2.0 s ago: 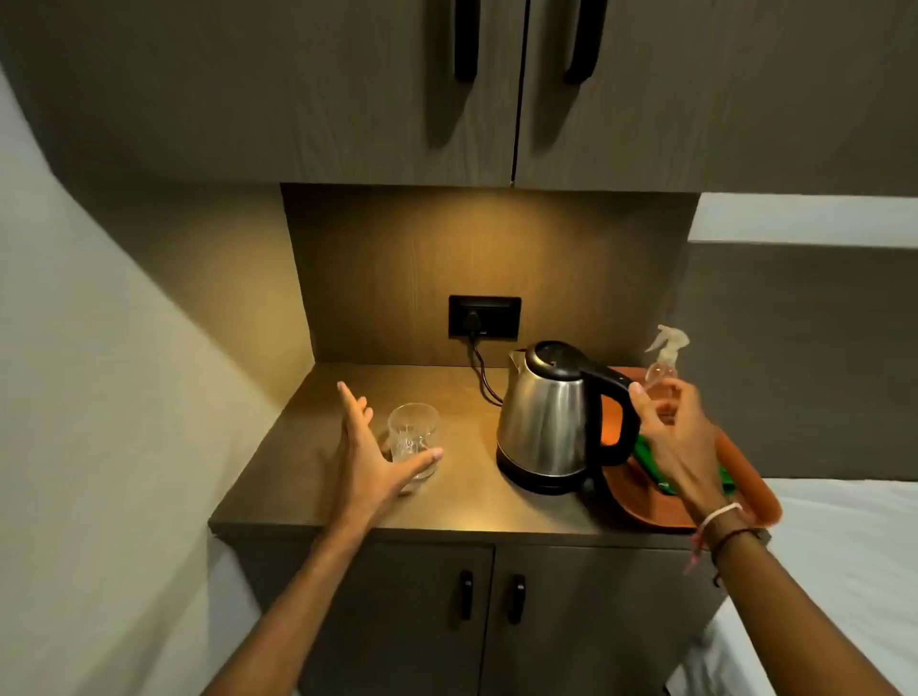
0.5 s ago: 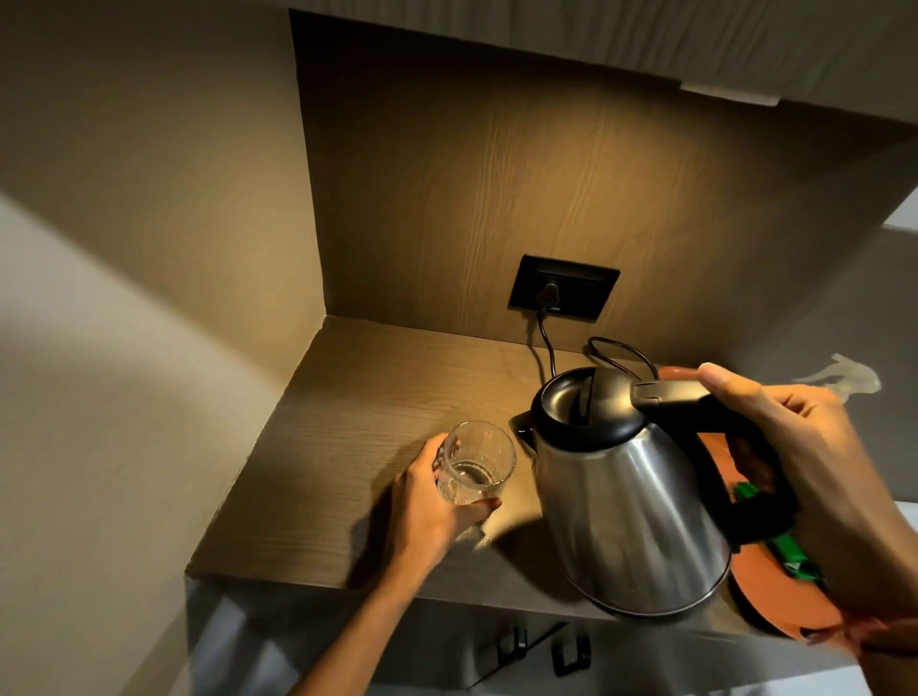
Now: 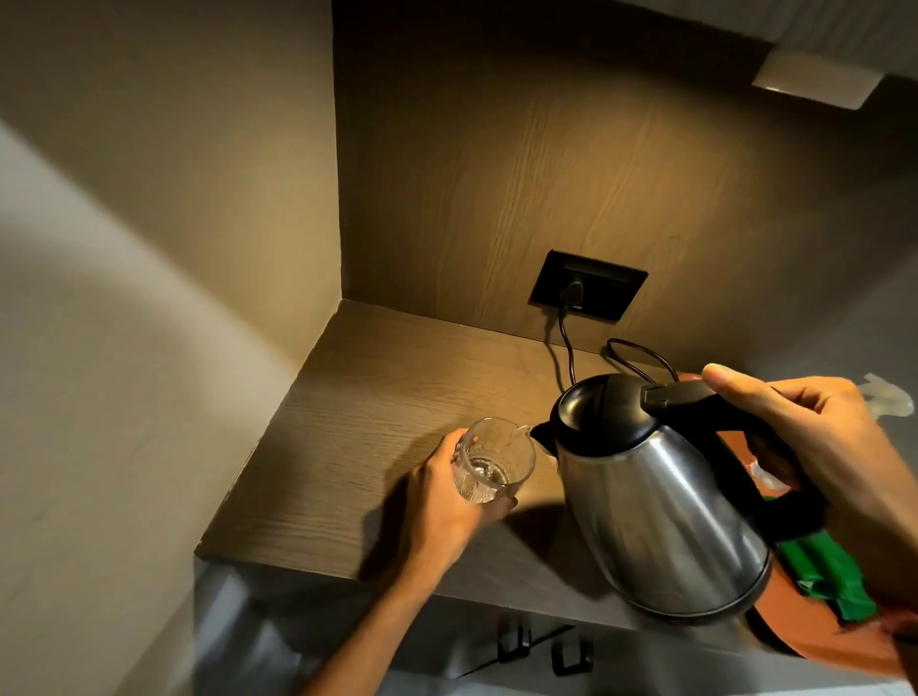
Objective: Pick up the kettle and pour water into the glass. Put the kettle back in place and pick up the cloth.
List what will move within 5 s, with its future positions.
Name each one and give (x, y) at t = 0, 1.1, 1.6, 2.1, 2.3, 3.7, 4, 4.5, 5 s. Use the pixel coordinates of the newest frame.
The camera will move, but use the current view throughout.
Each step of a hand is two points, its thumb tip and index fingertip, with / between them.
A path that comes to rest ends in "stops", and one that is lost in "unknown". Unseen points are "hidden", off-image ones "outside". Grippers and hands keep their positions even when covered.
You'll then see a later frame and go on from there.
steel electric kettle with black handle: (660, 498) hidden hidden hidden (738, 485) (697, 477) stops

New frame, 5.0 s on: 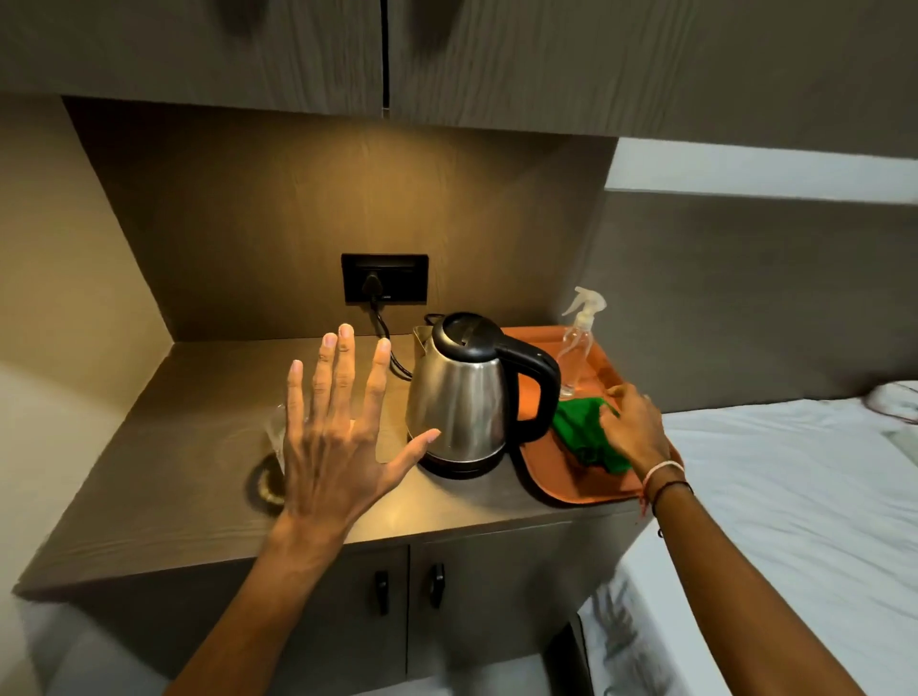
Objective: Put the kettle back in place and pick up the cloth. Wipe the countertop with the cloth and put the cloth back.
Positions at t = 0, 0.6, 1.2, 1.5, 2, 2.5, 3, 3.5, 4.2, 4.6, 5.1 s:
clear drinking glass: (284, 443) (284, 443) (284, 443) (284, 443) (306, 438) (230, 451) (185, 458) (174, 453) (169, 452) (182, 454) (296, 446)
green cloth: (591, 433) (583, 435) (622, 455) (477, 510) (429, 501) (397, 467) (360, 408) (278, 450) (331, 442) (285, 542) (446, 551)
left hand: (429, 428)/(373, 343) (527, 424)/(480, 341) (431, 431)/(345, 357) (323, 461)/(210, 401) (328, 458)/(290, 411) (254, 470)/(215, 426) (206, 476)/(161, 434) (199, 468)/(168, 426) (197, 465)/(164, 421) (211, 468)/(182, 425) (316, 468)/(285, 418)
right hand: (608, 412)/(614, 400) (589, 432)/(599, 421) (638, 454)/(617, 427) (493, 508)/(475, 473) (445, 507)/(431, 478) (408, 491)/(402, 443) (365, 446)/(372, 390) (269, 484)/(256, 446) (332, 457)/(330, 439) (283, 527)/(285, 517) (483, 519)/(457, 519)

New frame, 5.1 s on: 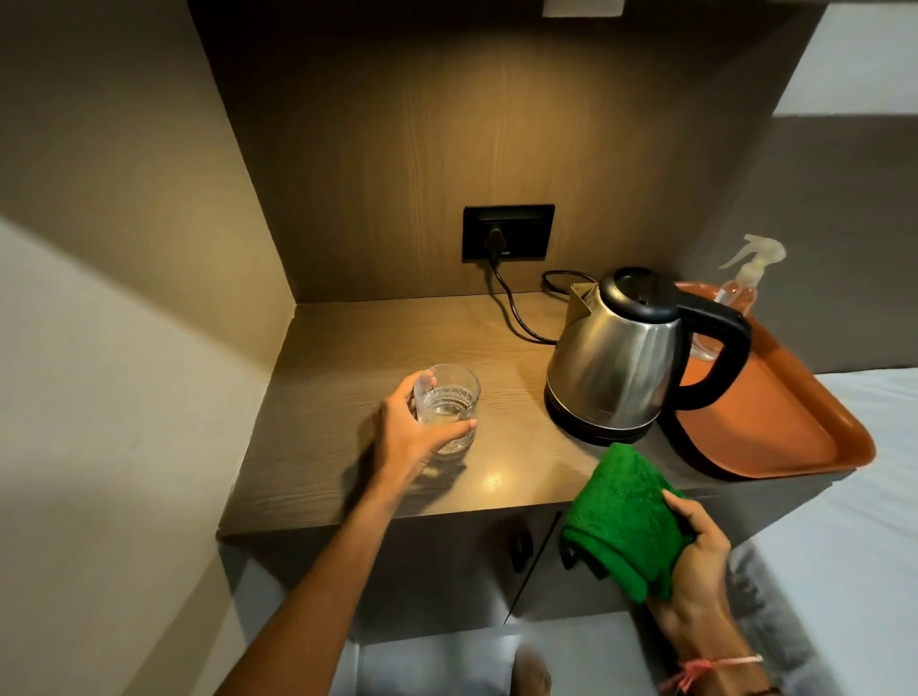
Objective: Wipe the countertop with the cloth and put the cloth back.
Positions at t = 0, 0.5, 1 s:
clear drinking glass: (446, 408) (457, 408) (485, 408)
green cloth: (627, 521) (591, 492) (702, 476)
left hand: (472, 430)/(431, 379) (484, 394)/(436, 355) (689, 469)/(666, 442)
right hand: (658, 490)/(641, 490) (616, 468)/(594, 456) (723, 476)/(708, 435)

